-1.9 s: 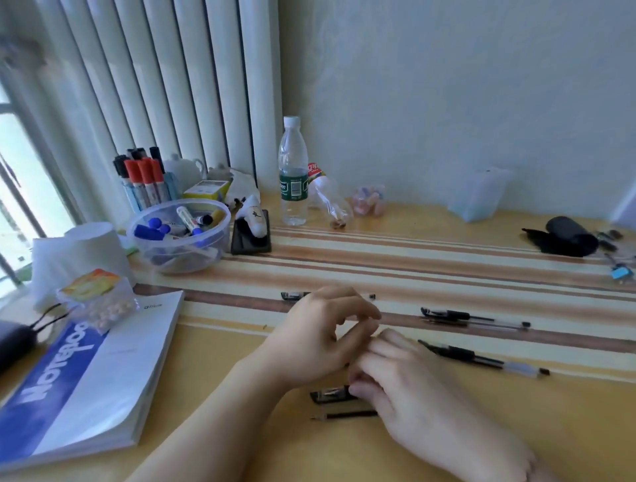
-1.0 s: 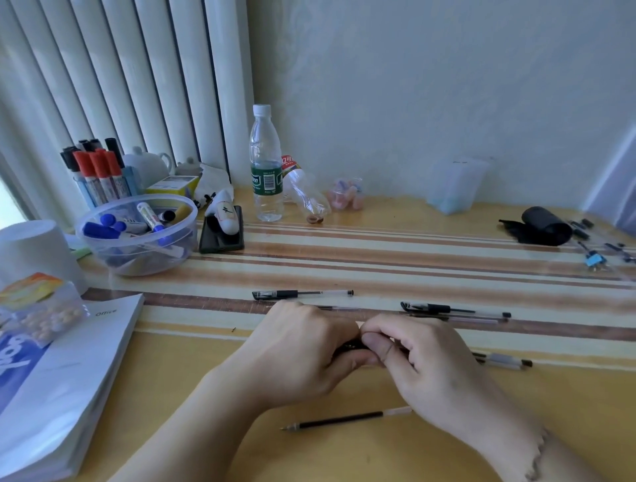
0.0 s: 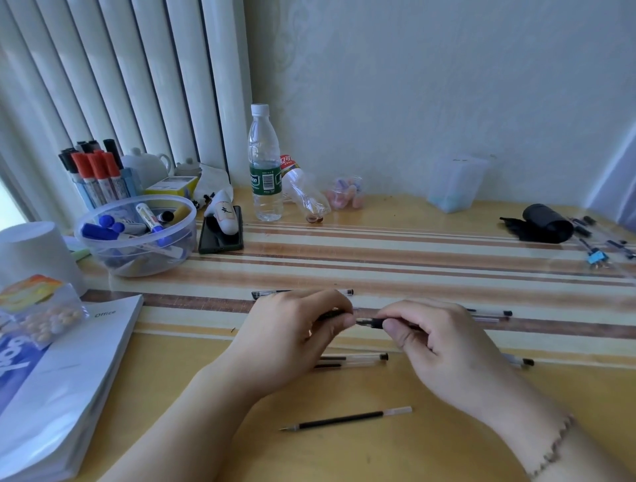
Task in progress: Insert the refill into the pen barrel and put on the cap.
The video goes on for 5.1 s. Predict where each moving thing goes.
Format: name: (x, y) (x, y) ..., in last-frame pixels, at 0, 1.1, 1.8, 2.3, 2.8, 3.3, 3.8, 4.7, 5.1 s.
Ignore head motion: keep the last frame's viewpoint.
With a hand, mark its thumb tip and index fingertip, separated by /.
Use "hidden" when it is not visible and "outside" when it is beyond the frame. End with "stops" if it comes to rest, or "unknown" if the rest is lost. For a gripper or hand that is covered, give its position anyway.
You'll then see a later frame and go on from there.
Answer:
clear pen barrel with black grip: (399, 324) (402, 329) (426, 316) (379, 377) (381, 388) (421, 329) (415, 327) (434, 291) (436, 291)
clear pen cap with black clip: (330, 315) (325, 317) (290, 293) (276, 284) (289, 302) (291, 305) (302, 319) (280, 296) (283, 298)
black ink refill: (347, 418) (347, 418) (347, 418) (347, 418) (339, 419) (369, 333) (371, 339) (355, 291) (354, 296)
black ink refill: hidden hidden (357, 309) (325, 401) stops
left hand: (355, 314)/(350, 318) (351, 313)/(342, 330) (310, 296)/(314, 315) (300, 278)/(301, 301) (326, 315)/(326, 317) (328, 324)/(333, 319) (335, 333)/(335, 334) (313, 300)/(312, 308) (311, 301)/(311, 307)
right hand: (383, 321)/(369, 322) (377, 348)/(387, 330) (392, 325)/(383, 319) (348, 393)/(352, 386) (355, 418)/(363, 408) (395, 342)/(393, 340) (378, 346)/(385, 334) (425, 294)/(400, 277) (428, 292)/(404, 279)

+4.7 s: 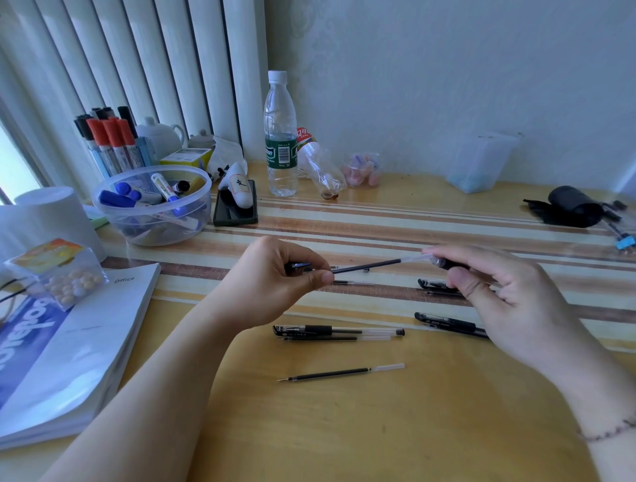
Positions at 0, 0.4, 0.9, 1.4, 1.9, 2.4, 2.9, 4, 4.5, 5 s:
clear pen barrel with black grip: (459, 266) (461, 267) (459, 272) (459, 273) (421, 313) (416, 316) (416, 320) (428, 295) (412, 302) (408, 305)
clear pen cap with black clip: (298, 267) (300, 270) (300, 270) (302, 271) (346, 300) (345, 304) (343, 297) (343, 297) (353, 303) (348, 302)
black ink refill: (376, 264) (375, 269) (376, 272) (377, 273) (374, 309) hidden hidden hidden hidden hidden
left hand: (331, 273)/(330, 281) (329, 274)/(328, 280) (330, 275)/(329, 282) (331, 277)/(330, 283) (376, 309)/(368, 303) (382, 316)/(364, 310) (378, 315)/(357, 306) (349, 303)/(370, 257) (360, 307)/(390, 251) (367, 313)/(385, 245)
right hand: (448, 270)/(424, 251) (452, 268)/(426, 254) (447, 277)/(420, 264) (449, 276)/(421, 265) (393, 322)/(380, 295) (390, 313)/(390, 316) (380, 332)/(395, 315) (411, 305)/(406, 291) (399, 309)/(391, 296) (394, 307)/(382, 297)

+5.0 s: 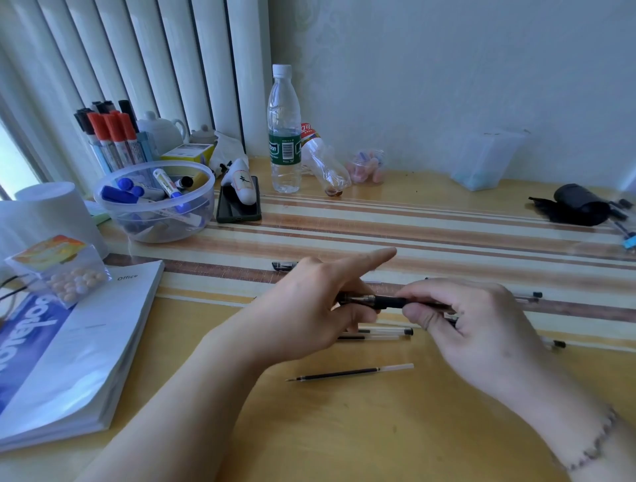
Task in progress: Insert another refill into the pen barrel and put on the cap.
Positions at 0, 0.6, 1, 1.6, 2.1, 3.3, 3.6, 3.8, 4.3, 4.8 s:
clear pen barrel with black grip: (419, 304) (373, 364) (381, 377) stops
clear pen barrel with black grip: (362, 331) (362, 331) (360, 331) (378, 310) (382, 312) (398, 291) (406, 287) (447, 275) (467, 283) (409, 310)
clear pen cap with black clip: (358, 301) (303, 365) (307, 381) stops
clear pen cap with black clip: (299, 330) (299, 330) (310, 325) (327, 317) (341, 310) (320, 285) (315, 278) (289, 261) (306, 273) hidden
black ink refill: (350, 338) (350, 338) (350, 338) (350, 338) (350, 338) (350, 338) (350, 338) (350, 338) (350, 338) (355, 354)
black ink refill: hidden hidden hidden hidden hidden hidden hidden (365, 265) (397, 275) (368, 316)
left hand: (377, 312)/(396, 243) (331, 310)/(337, 309) (333, 336)/(336, 324) (366, 309)/(365, 313) (370, 312)/(376, 318) (363, 272)/(342, 303) (358, 269)/(344, 298) (331, 249)/(320, 277) (350, 275)/(342, 281) (345, 342)/(345, 337)
right hand: (405, 307)/(392, 296) (353, 371)/(335, 355) (371, 339)/(358, 325) (384, 306)/(376, 319) (382, 307)/(376, 320) (406, 284)/(395, 293) (398, 300)/(405, 285) (437, 286)/(448, 281) (445, 288)/(429, 284) (383, 309)/(385, 311)

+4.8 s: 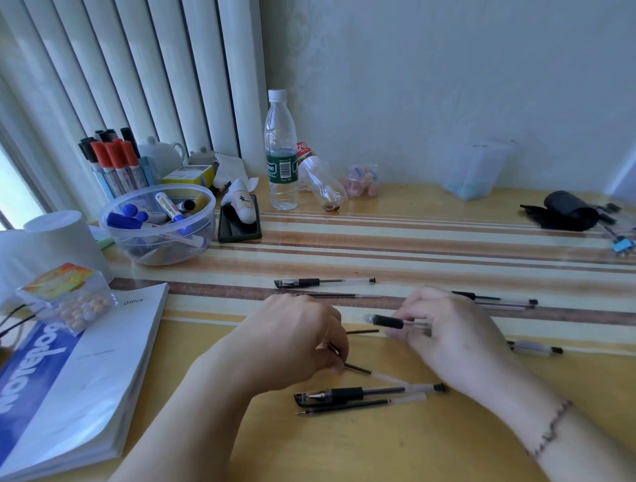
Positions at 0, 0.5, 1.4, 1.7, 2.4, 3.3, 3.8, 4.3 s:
clear pen barrel with black grip: (409, 324) (440, 278) (442, 317) (408, 327) (423, 306) (408, 320) (420, 319) (408, 315)
black ink refill: (360, 370) (349, 319) (364, 312) hidden hidden hidden hidden hidden
black ink refill: (370, 331) (363, 342) stops
left hand: (349, 358)/(349, 353) (331, 309)/(330, 314) (341, 305)/(341, 312) (385, 313)/(383, 308) (401, 292)/(395, 274) (383, 315)/(382, 307) (387, 314)/(378, 304) (374, 301)/(366, 308)
right hand: (384, 323)/(386, 325) (449, 268)/(412, 288) (407, 312)/(395, 312) (385, 328)/(374, 316) (395, 312)/(380, 297) (402, 323)/(410, 331) (396, 331)/(413, 320) (406, 307)/(411, 327)

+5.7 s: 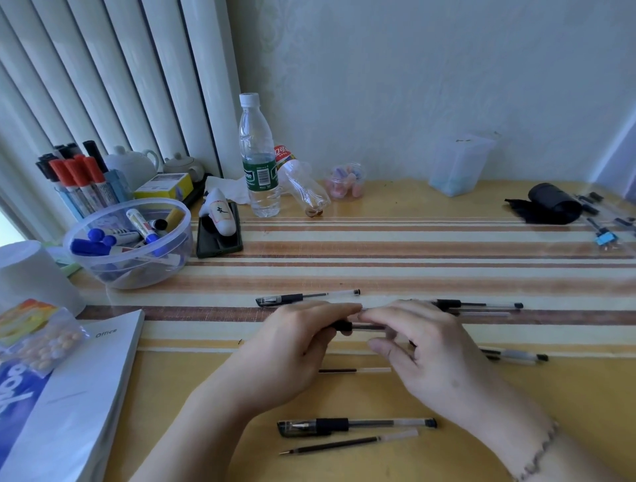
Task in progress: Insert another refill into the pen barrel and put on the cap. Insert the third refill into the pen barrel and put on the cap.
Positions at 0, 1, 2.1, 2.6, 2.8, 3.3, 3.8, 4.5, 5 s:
clear pen barrel with black grip: (370, 327) (386, 375) (414, 359) stops
clear pen barrel with black grip: (501, 354) (501, 354) (465, 318) (480, 305) (468, 304) (484, 300) (570, 262) (508, 336) (493, 336)
clear pen cap with black clip: (330, 325) (321, 356) (318, 339) stops
clear pen cap with black clip: hidden (433, 346) hidden hidden hidden (403, 300) (375, 287) (385, 296) (392, 311)
black ink refill: hidden hidden hidden hidden hidden hidden (465, 283) (462, 350) (499, 411)
left hand: (332, 325)/(365, 298) (354, 384)/(357, 345) (465, 315)/(453, 318) (452, 290)/(433, 322) (444, 280)/(421, 320) (433, 279)/(424, 329) (403, 280)/(406, 304) (419, 286)/(414, 305) (431, 321)/(427, 322)
right hand: (367, 342)/(357, 315) outside (469, 313)/(456, 321) (470, 302)/(463, 302) (476, 303)/(458, 301) (468, 306)/(482, 298) (525, 271)/(533, 272) (477, 360)/(480, 345) (474, 344)/(469, 335)

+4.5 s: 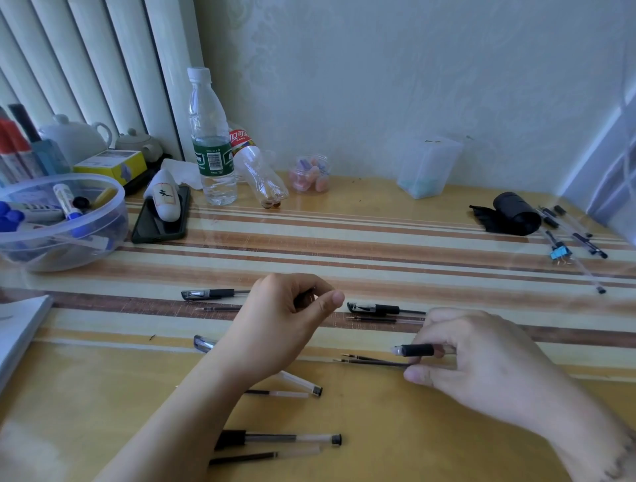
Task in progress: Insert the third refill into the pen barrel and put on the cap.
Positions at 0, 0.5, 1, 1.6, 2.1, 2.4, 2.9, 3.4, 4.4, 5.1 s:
clear pen barrel with black grip: (437, 350) (424, 348) (432, 333) (433, 338) (467, 306) (453, 294) (453, 293) (407, 336) (392, 349) (405, 336)
clear pen cap with black clip: (303, 299) (313, 316) (316, 315) (327, 325) (292, 292) (292, 293) (301, 304) hidden hidden hidden
black ink refill: (390, 363) (391, 362) (386, 334) (379, 336) (377, 281) (377, 285) (378, 294) hidden hidden hidden
black ink refill: (378, 363) (403, 433) stops
left hand: (343, 290)/(337, 311) (354, 329)/(351, 330) (356, 326)/(353, 327) (367, 333)/(362, 334) (332, 292)/(329, 301) (331, 293)/(329, 303) (335, 305)/(332, 311) (377, 331)/(367, 326) (373, 343)/(357, 328) (364, 336)/(350, 341)
right hand: (397, 374)/(406, 358) (399, 356)/(398, 346) (403, 341)/(406, 343) (403, 347)/(401, 344) (428, 305)/(435, 292) (450, 289)/(428, 280) (447, 297)/(430, 286) (390, 353)/(377, 326) (384, 339)/(401, 363) (384, 343)/(398, 340)

